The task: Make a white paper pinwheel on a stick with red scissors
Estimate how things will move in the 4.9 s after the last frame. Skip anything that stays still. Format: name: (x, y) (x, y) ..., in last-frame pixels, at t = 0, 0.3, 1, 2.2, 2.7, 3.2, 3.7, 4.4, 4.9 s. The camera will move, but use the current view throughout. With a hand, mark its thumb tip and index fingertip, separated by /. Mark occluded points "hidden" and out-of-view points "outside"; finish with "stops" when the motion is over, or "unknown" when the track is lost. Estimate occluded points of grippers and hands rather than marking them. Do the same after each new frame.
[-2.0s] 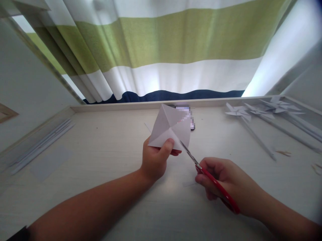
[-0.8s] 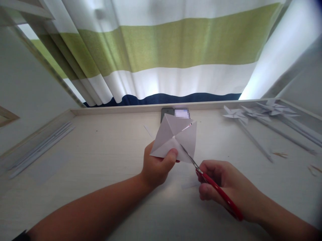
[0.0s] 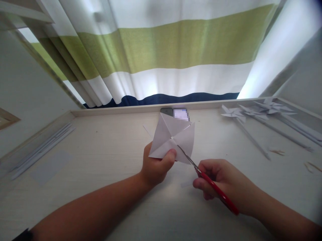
creased white paper square: (172, 138) (172, 138) (167, 132) (171, 135) (185, 144) (193, 146) (193, 148) (191, 151) (192, 152)
red-handled scissors: (207, 179) (208, 179) (206, 165) (216, 153) (229, 156) hidden hidden hidden hidden
left hand: (173, 150)/(170, 156) (173, 151)/(170, 156) (168, 141)/(169, 141) (171, 145)/(172, 146) (185, 157)/(182, 158) (183, 151)/(183, 152) (182, 152)/(185, 154) (181, 154)/(184, 146) (184, 154)/(185, 150)
right hand: (190, 187)/(203, 187) (189, 185)/(202, 186) (196, 169)/(206, 170) (215, 152)/(221, 153) (196, 166)/(197, 165) (206, 154)/(198, 149) (206, 154)/(198, 150) (204, 158)/(193, 155) (204, 159)/(193, 155)

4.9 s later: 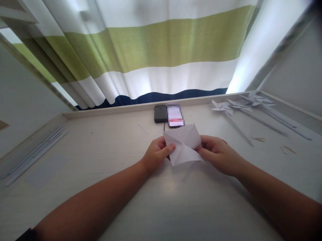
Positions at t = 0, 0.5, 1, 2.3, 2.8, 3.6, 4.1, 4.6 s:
creased white paper square: (183, 144) (174, 133) (165, 127) (159, 126) stops
red-handled scissors: hidden (207, 144) (202, 143) (197, 157) (198, 158) (197, 158) (197, 159) (198, 161)
left hand: (176, 146)/(178, 143) (170, 137)/(169, 138) (166, 134)/(165, 135) (165, 135)/(165, 136) (166, 136)/(166, 135) stops
right hand: (194, 149)/(184, 147) (207, 145)/(209, 145) (202, 147)/(205, 146) (188, 162)/(195, 160) (187, 164)/(196, 164) (186, 164)/(196, 164) (187, 168)/(196, 165) (188, 172)/(196, 167)

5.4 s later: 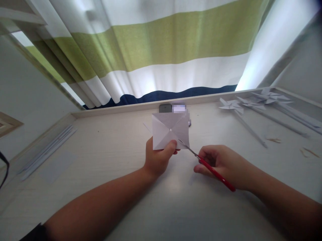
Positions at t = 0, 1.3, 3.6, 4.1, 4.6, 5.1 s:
creased white paper square: (171, 130) (175, 131) (163, 124) (178, 132) (180, 133) (186, 140)
red-handled scissors: (206, 165) (206, 161) (240, 153) stops
left hand: (176, 140)/(175, 144) (181, 143)/(180, 145) (170, 132)/(170, 132) (178, 140)/(176, 139) (185, 147)/(180, 142) (189, 154)/(186, 149)

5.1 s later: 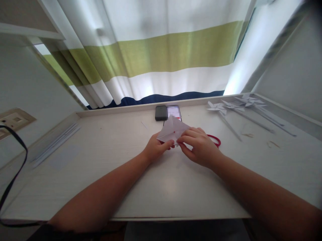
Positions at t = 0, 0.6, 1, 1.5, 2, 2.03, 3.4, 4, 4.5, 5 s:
creased white paper square: (174, 132) (176, 133) (179, 135) (179, 134) (177, 137) (177, 137) (178, 144) stops
left hand: (175, 142)/(174, 140) (180, 145)/(178, 138) (171, 138)/(178, 140) (177, 146)/(179, 142) (177, 145)/(176, 144) (176, 145)/(175, 144) (174, 150)/(178, 146) stops
right hand: (181, 144)/(178, 145) (182, 139)/(181, 141) (184, 142)/(184, 144) (184, 144)/(185, 146) (186, 148)/(184, 149) (186, 148)/(184, 149) (190, 148)/(183, 148) (183, 147)/(181, 146) stops

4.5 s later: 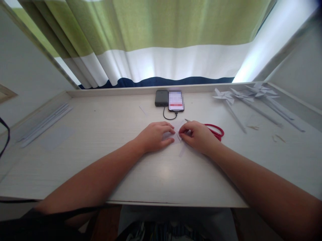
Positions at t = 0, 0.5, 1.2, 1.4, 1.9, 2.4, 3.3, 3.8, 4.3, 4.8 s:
right hand: (182, 134)/(180, 135) (181, 134)/(178, 135) (181, 136)/(177, 135) (182, 136)/(177, 135) (181, 136)/(177, 135) (182, 136)/(177, 135) (182, 149)/(177, 140) (183, 156)/(178, 143) (184, 157)/(179, 145) (185, 156)/(179, 145)

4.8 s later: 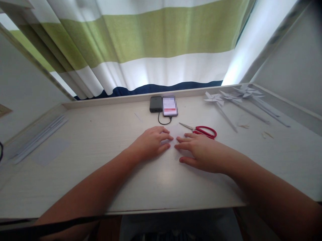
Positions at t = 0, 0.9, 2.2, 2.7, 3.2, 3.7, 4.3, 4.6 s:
creased white paper square: (174, 137) (175, 140) (172, 141) (173, 142) (173, 139) (174, 139) (172, 143) (171, 143)
left hand: (170, 146)/(174, 140) (172, 150)/(177, 143) (167, 153)/(173, 143) (170, 154)/(174, 144) (170, 155)/(174, 144) (171, 152)/(174, 145) (171, 152)/(173, 143) (169, 147)/(172, 141)
right hand: (181, 160)/(175, 150) (180, 154)/(178, 150) (182, 146)/(178, 150) (180, 148)/(178, 150) (179, 148)/(178, 150) stops

